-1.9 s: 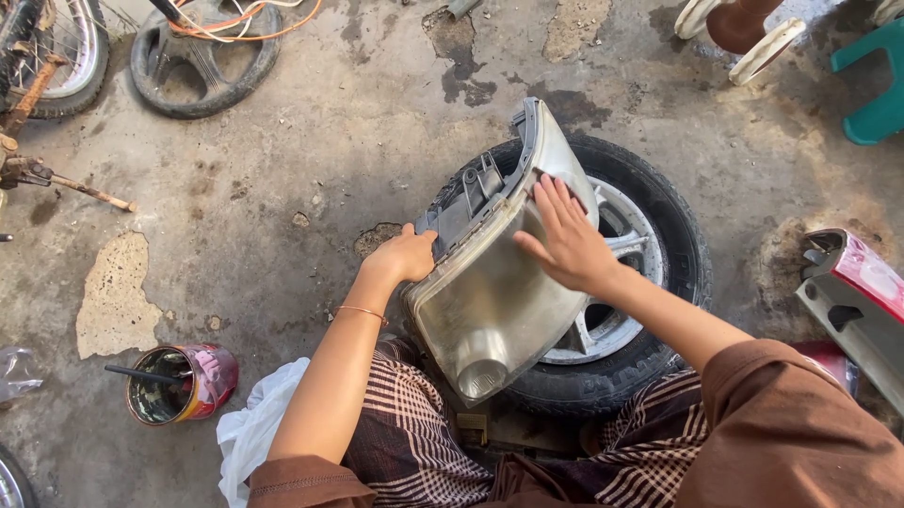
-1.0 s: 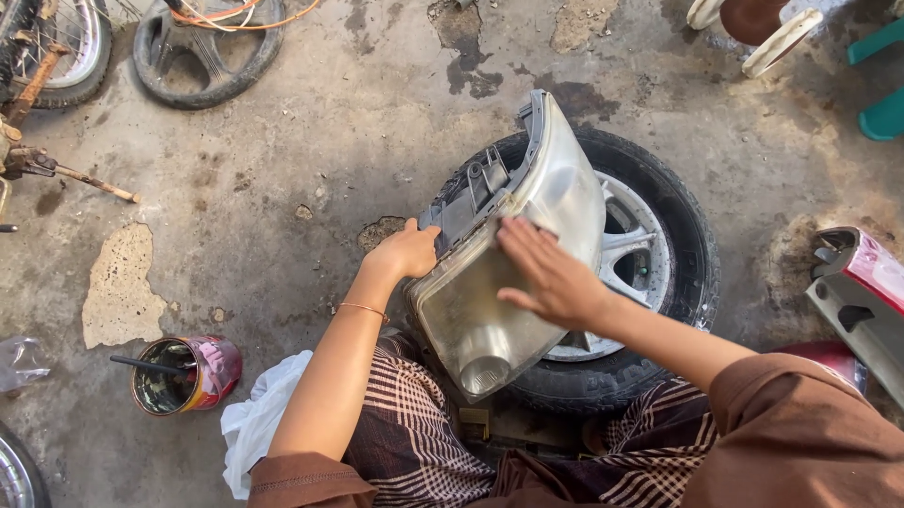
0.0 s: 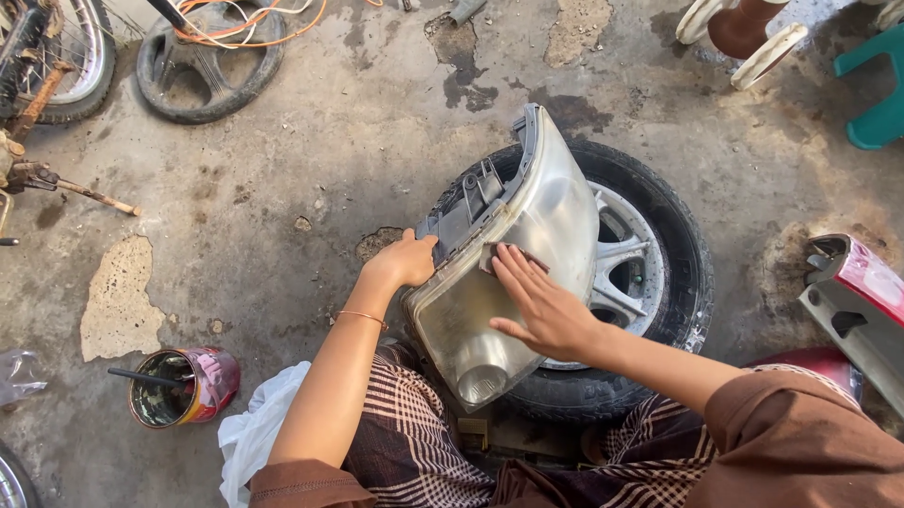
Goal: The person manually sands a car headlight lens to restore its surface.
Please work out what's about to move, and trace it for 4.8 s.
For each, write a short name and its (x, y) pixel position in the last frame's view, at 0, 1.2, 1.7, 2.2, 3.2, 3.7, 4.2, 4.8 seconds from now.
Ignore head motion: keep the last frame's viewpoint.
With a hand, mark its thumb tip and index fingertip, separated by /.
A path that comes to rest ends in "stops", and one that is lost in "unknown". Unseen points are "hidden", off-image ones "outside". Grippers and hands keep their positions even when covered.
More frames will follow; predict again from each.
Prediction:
small dark sandpaper piece: (508, 257) (513, 246) (489, 272) (517, 225) (537, 210) (518, 242) (488, 256) (500, 274)
right hand: (489, 324)/(495, 257) (486, 314)/(491, 247) (474, 343)/(472, 274) (483, 290)/(491, 225) (502, 269)/(515, 206) (492, 305)/(500, 240) (473, 329)/(467, 257) (485, 345)/(486, 278)

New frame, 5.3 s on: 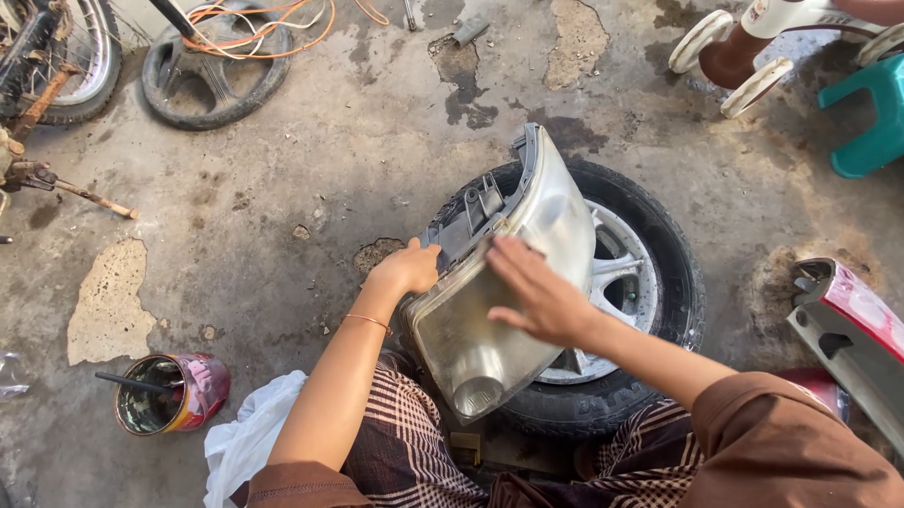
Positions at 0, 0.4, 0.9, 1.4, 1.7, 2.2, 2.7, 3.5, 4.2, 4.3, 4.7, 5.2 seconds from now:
small dark sandpaper piece: (513, 248) (536, 216) (507, 259) (497, 279) (558, 207) (524, 226) (498, 254) (550, 209) (550, 201) (549, 211) (519, 244) (492, 269)
right hand: (488, 316)/(489, 252) (502, 266)/(514, 209) (492, 320)/(486, 260) (488, 350)/(483, 280) (525, 257)/(544, 201) (498, 285)/(501, 225) (484, 320)/(477, 258) (516, 258)/(534, 204) (516, 253)/(535, 198) (504, 267)/(529, 209) (500, 307)/(501, 243) (484, 335)/(474, 271)

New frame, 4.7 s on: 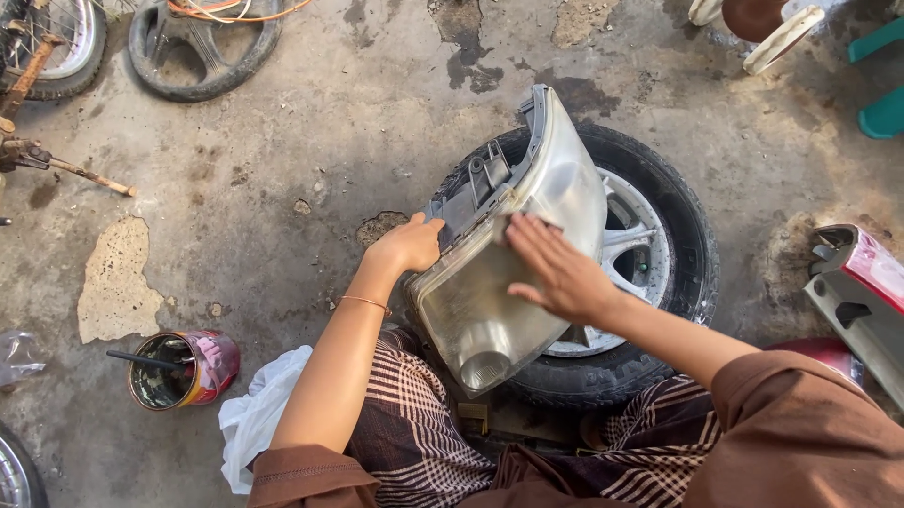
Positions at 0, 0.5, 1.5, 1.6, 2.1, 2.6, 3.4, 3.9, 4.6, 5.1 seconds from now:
small dark sandpaper piece: (527, 226) (499, 252) (566, 179) (545, 200) (542, 183) (507, 228) (553, 178) (525, 218) (549, 183) (535, 211)
right hand: (507, 291)/(508, 225) (492, 321)/(480, 255) (531, 227)/(552, 175) (504, 259)/(522, 194) (512, 236)/(526, 180) (491, 292)/(484, 230) (521, 234)/(539, 176) (501, 283)/(504, 218) (516, 241)/(530, 179) (498, 270)/(515, 208)

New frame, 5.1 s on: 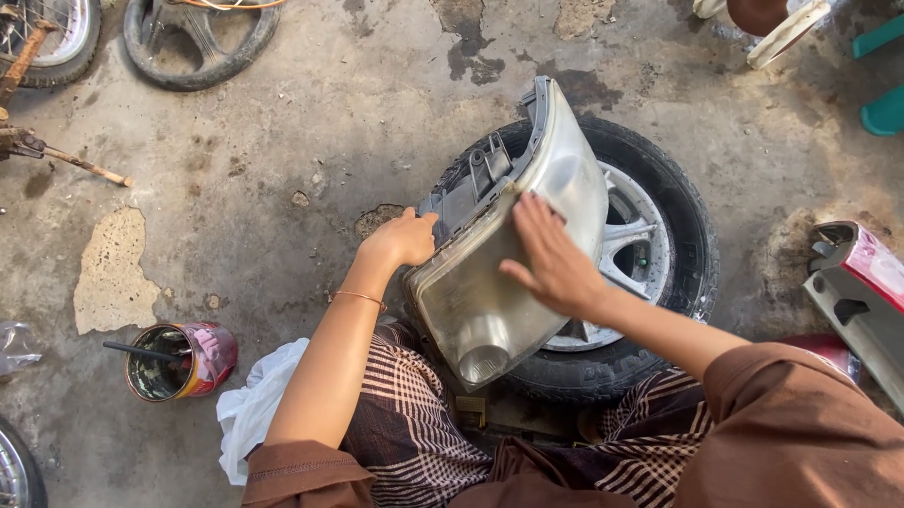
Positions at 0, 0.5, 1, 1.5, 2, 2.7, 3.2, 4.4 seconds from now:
small dark sandpaper piece: (535, 206) (504, 236) (494, 257) (518, 225) (549, 183) (515, 246) (521, 230) (554, 192)
left hand: (424, 232)/(427, 215) (424, 233)/(427, 215) (427, 234)/(428, 217) (427, 234)/(429, 216) (428, 234)/(427, 216) (426, 235)/(426, 218) (428, 234)/(429, 217) (399, 476)/(393, 403)
right hand: (498, 265)/(515, 203) (489, 300)/(479, 239) (488, 324)/(479, 259) (492, 294)/(495, 226) (509, 243)/(533, 182) (488, 312)/(500, 245) (489, 298)/(502, 230) (524, 249)/(539, 191)

